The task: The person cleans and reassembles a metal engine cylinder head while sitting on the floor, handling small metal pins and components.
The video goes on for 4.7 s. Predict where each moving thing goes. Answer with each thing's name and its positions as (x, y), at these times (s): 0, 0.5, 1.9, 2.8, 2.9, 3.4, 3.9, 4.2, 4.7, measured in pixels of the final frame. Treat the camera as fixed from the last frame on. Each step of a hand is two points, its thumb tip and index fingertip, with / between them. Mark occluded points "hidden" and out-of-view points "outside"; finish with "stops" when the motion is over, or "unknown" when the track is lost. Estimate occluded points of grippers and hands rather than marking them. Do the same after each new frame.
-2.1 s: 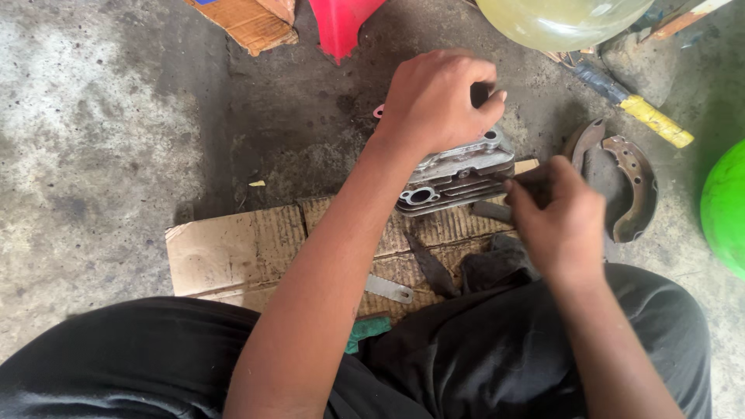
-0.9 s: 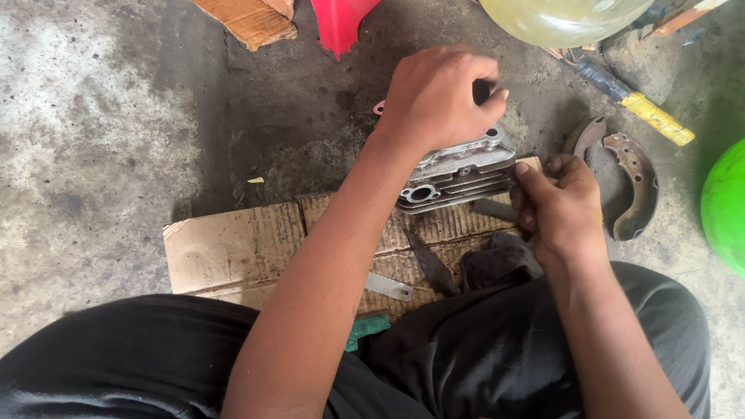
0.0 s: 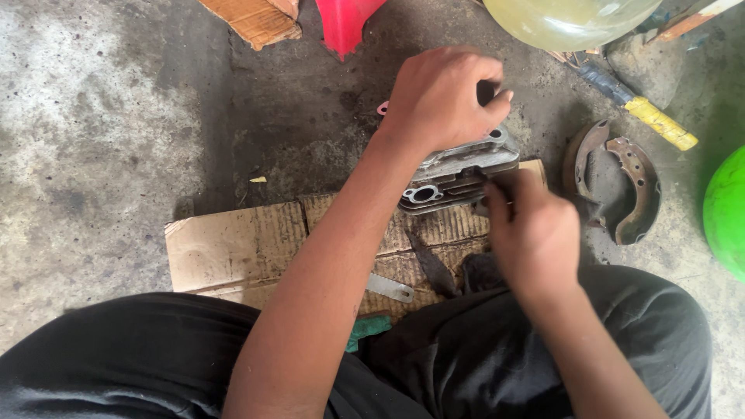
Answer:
small folded piece of sandpaper: (480, 177) (476, 176) (525, 182) (527, 175) (523, 178) (498, 182) (523, 174) (526, 175) (539, 170)
left hand: (503, 97)/(486, 91) (502, 98)/(485, 88) (502, 101)/(489, 90) (508, 97)/(496, 79) (505, 97)/(491, 81) (508, 96)/(493, 80) (512, 91)/(496, 75) (509, 91)/(495, 73) (514, 82)/(498, 67)
right hand: (489, 186)/(501, 182) (479, 186)/(489, 176) (514, 186)/(528, 180) (518, 176)/(527, 167) (512, 182)/(524, 175) (498, 192)/(499, 180) (524, 175)/(527, 171) (523, 176)/(530, 173) (542, 179)/(555, 178)

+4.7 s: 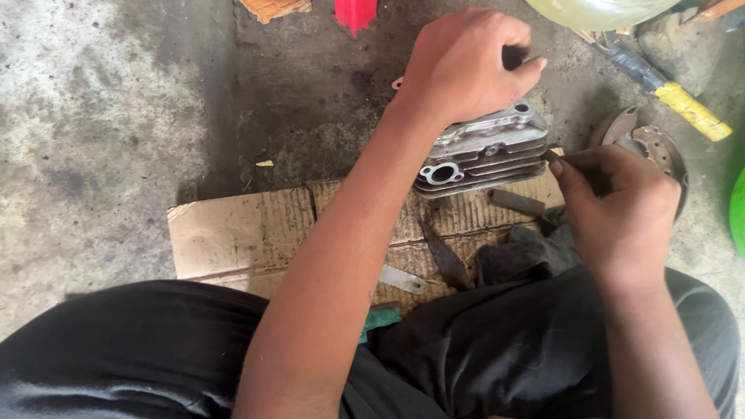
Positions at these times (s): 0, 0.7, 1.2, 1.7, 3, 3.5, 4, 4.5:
finned metal engine cylinder: (481, 142) (490, 129) (487, 130) (487, 130) (491, 131) (493, 130) (492, 134) (489, 135)
small folded piece of sandpaper: (559, 157) (534, 160) (501, 175) (549, 150) (498, 179) (528, 161) (541, 152) (539, 150)
left hand: (536, 66)/(518, 51) (529, 40)/(500, 35) (529, 42)/(498, 47) (530, 45)/(501, 40) (529, 48)/(500, 41) (533, 47)/(503, 39) (533, 52)/(505, 42) (529, 57)/(503, 44)
right hand: (562, 167)/(575, 166) (528, 167)/(535, 160) (504, 184)/(509, 173) (537, 149)/(550, 163) (495, 190)/(499, 177) (519, 166)/(526, 154) (533, 155)/(548, 158) (529, 155)/(540, 150)

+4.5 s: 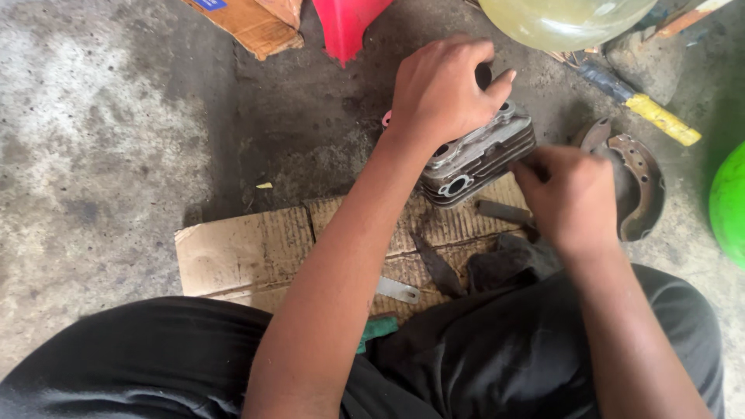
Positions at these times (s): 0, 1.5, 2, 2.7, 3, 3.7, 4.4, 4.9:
finned metal engine cylinder: (475, 149) (473, 160) (473, 175) (459, 129) (462, 133) (472, 148) (471, 146) (461, 145)
small folded piece of sandpaper: (524, 162) (603, 130) (598, 132) (551, 140) (558, 138) (532, 150) (498, 177) (491, 186)
left hand: (510, 74)/(485, 62) (517, 90)/(497, 80) (501, 88)/(483, 88) (457, 43)/(438, 73) (453, 44)/(437, 70) (459, 58)/(442, 80) (470, 92)/(439, 75) (462, 86)/(434, 74)
right hand: (515, 167)/(525, 162) (603, 144)/(594, 143) (632, 130)/(617, 143) (582, 141)/(566, 146) (592, 135)/(568, 150) (515, 159)/(525, 159) (495, 182)/(498, 169) (481, 198)/(487, 180)

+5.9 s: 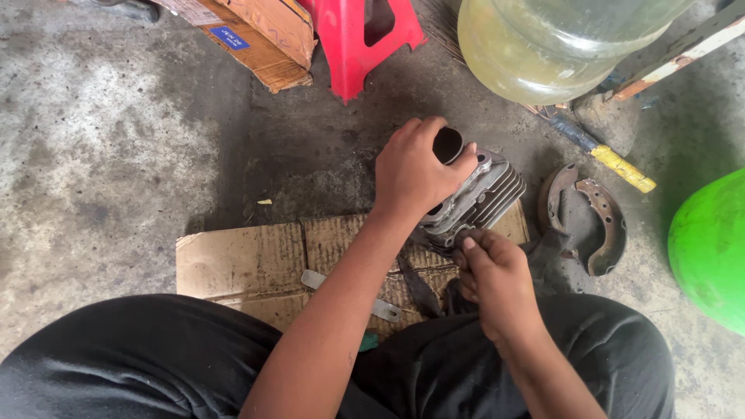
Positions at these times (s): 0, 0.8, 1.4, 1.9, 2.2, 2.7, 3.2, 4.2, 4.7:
finned metal engine cylinder: (468, 196) (472, 191) (447, 166) (441, 160) (418, 158) (424, 163) (425, 162) (406, 191) (415, 184)
small folded piece of sandpaper: (464, 236) (471, 233) (465, 204) (473, 195) (522, 191) (504, 192) (498, 193) hidden hidden
left hand: (472, 147)/(444, 131) (480, 147)/(455, 123) (436, 107)/(422, 107) (433, 103)/(422, 96) (397, 106)/(397, 134) (403, 106)/(395, 137) (398, 106)/(399, 120) (408, 114)/(409, 129) (406, 120)/(409, 125)
right hand: (465, 241)/(459, 245) (481, 238)/(467, 234) (465, 219)/(467, 199) (481, 207)/(482, 194) (531, 199)/(526, 190) (521, 199)/(512, 192) (513, 199)/(505, 192) (420, 157)/(385, 146) (409, 154)/(404, 150)

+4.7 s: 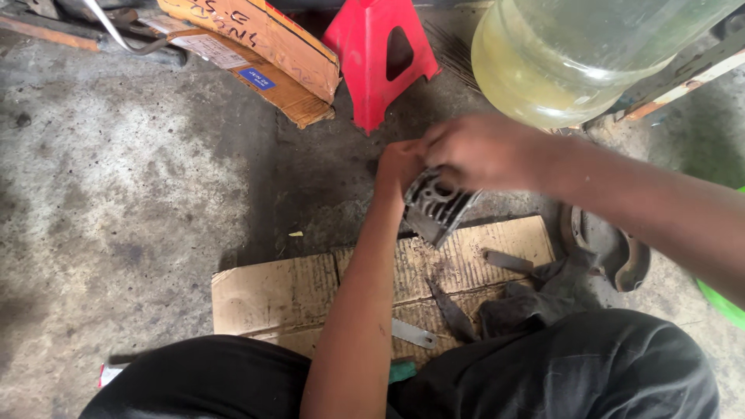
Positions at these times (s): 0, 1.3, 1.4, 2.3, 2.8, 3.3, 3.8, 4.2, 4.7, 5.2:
finned metal engine cylinder: (440, 204) (450, 200) (450, 200) (460, 182) (452, 208) (453, 225) (467, 184) (448, 196) (443, 187) (429, 235)
left hand: (430, 143)/(431, 147) (444, 136)/(436, 143) (444, 136)/(437, 144) (408, 160)/(417, 165) (423, 227)/(372, 190) (449, 243)/(463, 174) (487, 212)/(467, 200) (472, 134)/(449, 135) (440, 101)/(433, 120) (365, 168)/(365, 172)
right hand: (446, 178)/(441, 173) (480, 202)/(449, 188) (492, 200)/(443, 187) (472, 202)/(464, 214) (483, 229)/(487, 228) (499, 244)/(497, 232) (499, 156)/(502, 162) (497, 151)/(493, 150) (471, 140)/(470, 155) (386, 165)/(396, 160)

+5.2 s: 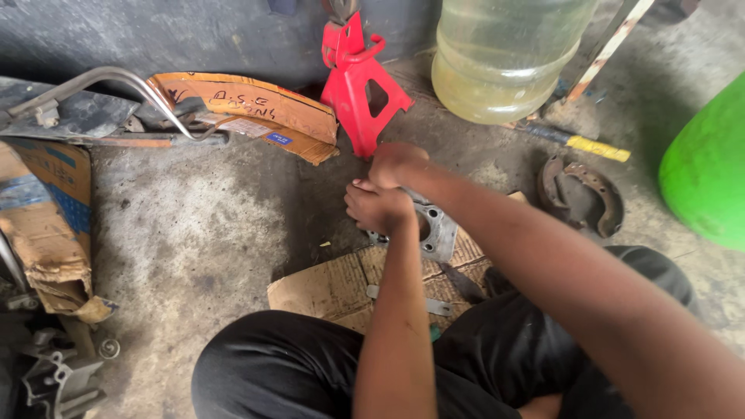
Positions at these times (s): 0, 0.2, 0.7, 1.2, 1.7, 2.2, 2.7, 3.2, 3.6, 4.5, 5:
finned metal engine cylinder: (419, 223) (412, 224) (413, 223) (444, 210) (467, 204) (476, 209) (462, 197) (473, 195) stops
small folded piece of sandpaper: hidden hidden hidden hidden hidden (505, 158) (518, 161) (529, 164) (529, 157) (522, 153) (533, 162)
left hand: (359, 179)/(362, 185) (365, 182)/(371, 171) (365, 175)/(379, 166) (414, 164)/(394, 159) (475, 198)/(443, 150) (475, 204)/(447, 156) (456, 160)/(439, 152) (425, 155)/(435, 142) (414, 156)/(423, 145) (412, 154)/(428, 158) (416, 162)/(429, 163)
right hand: (375, 177)/(384, 175) (367, 188)/(385, 173) (366, 173)/(386, 170) (418, 174)/(427, 167) (469, 165)/(458, 162) (508, 151)/(493, 158) (537, 168)/(528, 170) (527, 175)/(518, 177) (531, 166)/(519, 169) (522, 160)/(512, 165) (533, 170)/(519, 172)

